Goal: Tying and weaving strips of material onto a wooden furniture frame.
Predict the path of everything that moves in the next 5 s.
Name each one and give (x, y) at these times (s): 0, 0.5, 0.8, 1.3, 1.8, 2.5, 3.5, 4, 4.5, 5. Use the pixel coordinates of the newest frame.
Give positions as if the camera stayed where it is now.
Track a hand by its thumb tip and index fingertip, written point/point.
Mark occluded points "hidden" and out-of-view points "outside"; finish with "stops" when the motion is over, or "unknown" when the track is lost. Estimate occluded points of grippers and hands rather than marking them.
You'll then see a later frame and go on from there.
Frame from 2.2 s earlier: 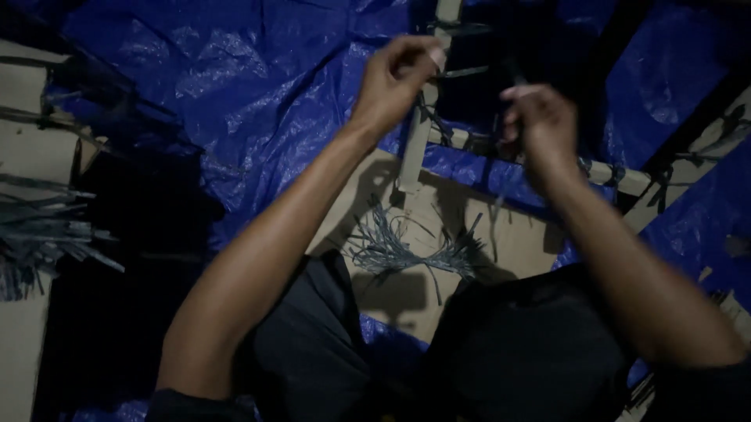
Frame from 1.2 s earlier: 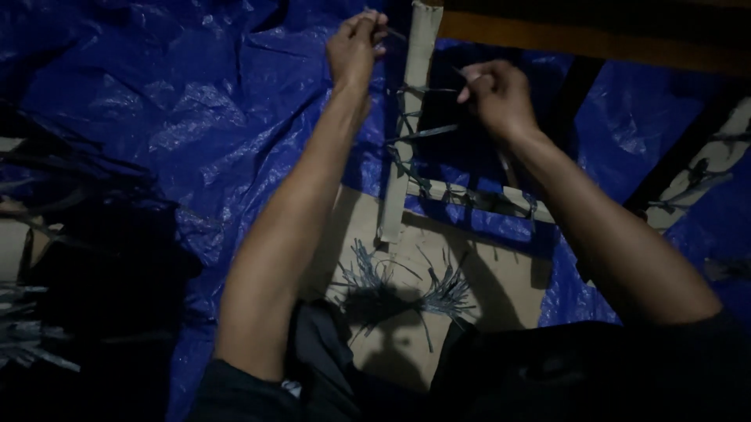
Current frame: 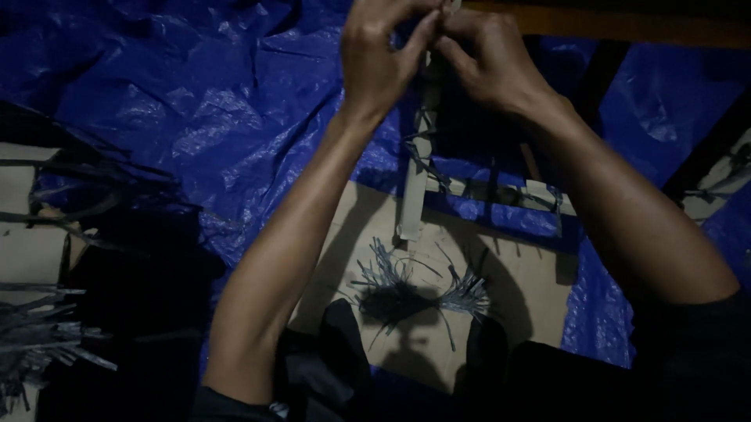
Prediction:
grey plastic tying strip: (444, 16) (432, 44) (436, 41) (428, 42) (433, 31) (423, 38) (422, 47) (430, 44) (424, 46) (428, 52)
left hand: (438, 23)/(436, 7) (426, 44)/(417, 47) (428, 28)/(435, 52) (374, 19)/(377, 27) (429, 36)/(430, 30) (415, 38)/(405, 18) (417, 46)/(423, 34) (423, 42)/(418, 38) (417, 36)/(422, 44) (387, 68)/(385, 73)
right hand: (446, 46)/(441, 35) (452, 63)/(447, 43) (441, 66)/(439, 45) (473, 51)/(481, 56) (447, 23)/(448, 15) (442, 33)/(439, 29) (427, 46)/(420, 45) (441, 54)/(438, 33) (435, 56)/(434, 46) (450, 80)/(468, 36)

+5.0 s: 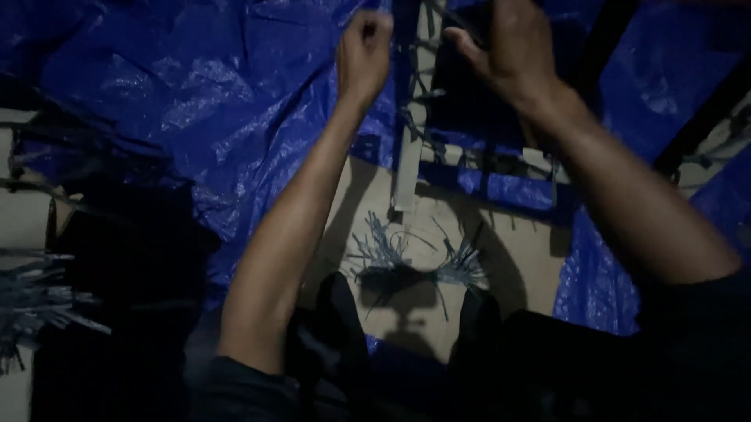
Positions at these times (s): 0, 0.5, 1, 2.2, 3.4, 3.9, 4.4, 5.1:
bundle of grey plastic strips: (422, 274) (422, 274) (443, 267) (484, 158) (456, 215) (451, 276) stops
grey plastic tying strip: hidden hidden hidden (418, 103) (388, 102) (456, 134) (495, 97) (430, 108)
left hand: (390, 26)/(388, 32) (417, 248)/(416, 255) (434, 281)/(429, 277) (434, 112)/(435, 99) (344, 33)/(344, 29) (431, 89)/(433, 89) (395, 119)/(397, 109) (411, 107)/(413, 84)
right hand: (458, 39)/outside (514, 174)/(521, 128) (515, 242)/(514, 218) (450, 162)/(447, 161) (449, 223)/(456, 220) (472, 155)/(449, 148) (511, 97)/(514, 94) (446, 120)/(460, 117)

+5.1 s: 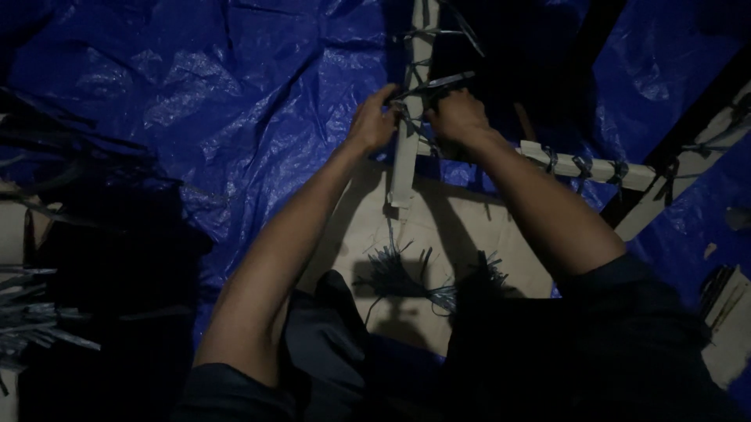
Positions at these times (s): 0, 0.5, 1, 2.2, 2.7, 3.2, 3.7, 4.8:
grey plastic tying strip: (411, 108) (405, 118) (403, 116) (420, 117) (431, 125) (409, 120) (420, 122) (417, 121)
left hand: (391, 108)/(392, 83) (404, 113)/(391, 75) (385, 116)/(393, 98) (400, 117)/(404, 110) (388, 121)/(391, 116) (384, 134)/(389, 128) (394, 135)/(397, 135) (411, 123)/(415, 112)
right hand: (427, 120)/(443, 115) (427, 120)/(432, 110) (420, 123)/(426, 113) (443, 130)/(453, 119) (483, 141)/(473, 132) (436, 146)/(426, 130) (432, 129)/(438, 120) (423, 127)/(424, 121)

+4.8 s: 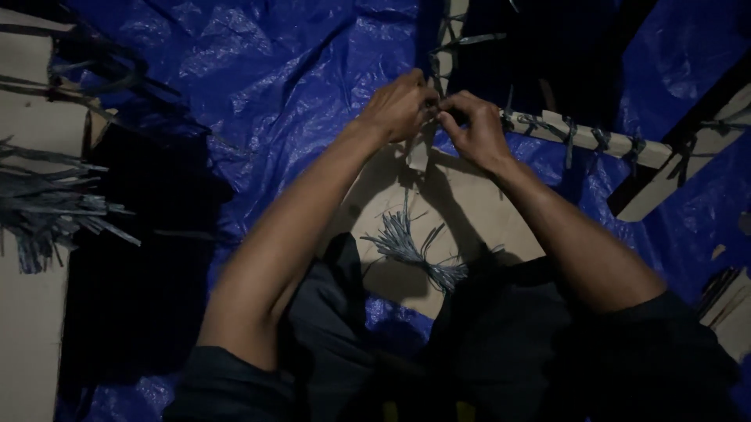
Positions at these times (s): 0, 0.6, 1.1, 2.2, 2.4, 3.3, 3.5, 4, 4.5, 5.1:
grey plastic tying strip: (434, 108) (438, 104) (430, 99) (445, 92) (445, 86) (431, 87) stops
left hand: (428, 110)/(433, 98) (434, 98)/(432, 104) (406, 86)/(406, 88) (438, 88)/(446, 76) (437, 90)/(439, 79) (423, 75)/(428, 70) (420, 76)/(424, 71) (423, 73)/(427, 71) (393, 88)/(396, 85) (424, 94)/(420, 86)
right hand: (439, 115)/(441, 109) (449, 115)/(447, 104) (446, 108)/(456, 108) (454, 82)/(459, 79) (456, 78)/(458, 76) (434, 99)/(438, 95) (433, 98)/(437, 94) (432, 96)/(435, 85) (440, 96)/(443, 93) (431, 94)/(428, 87)

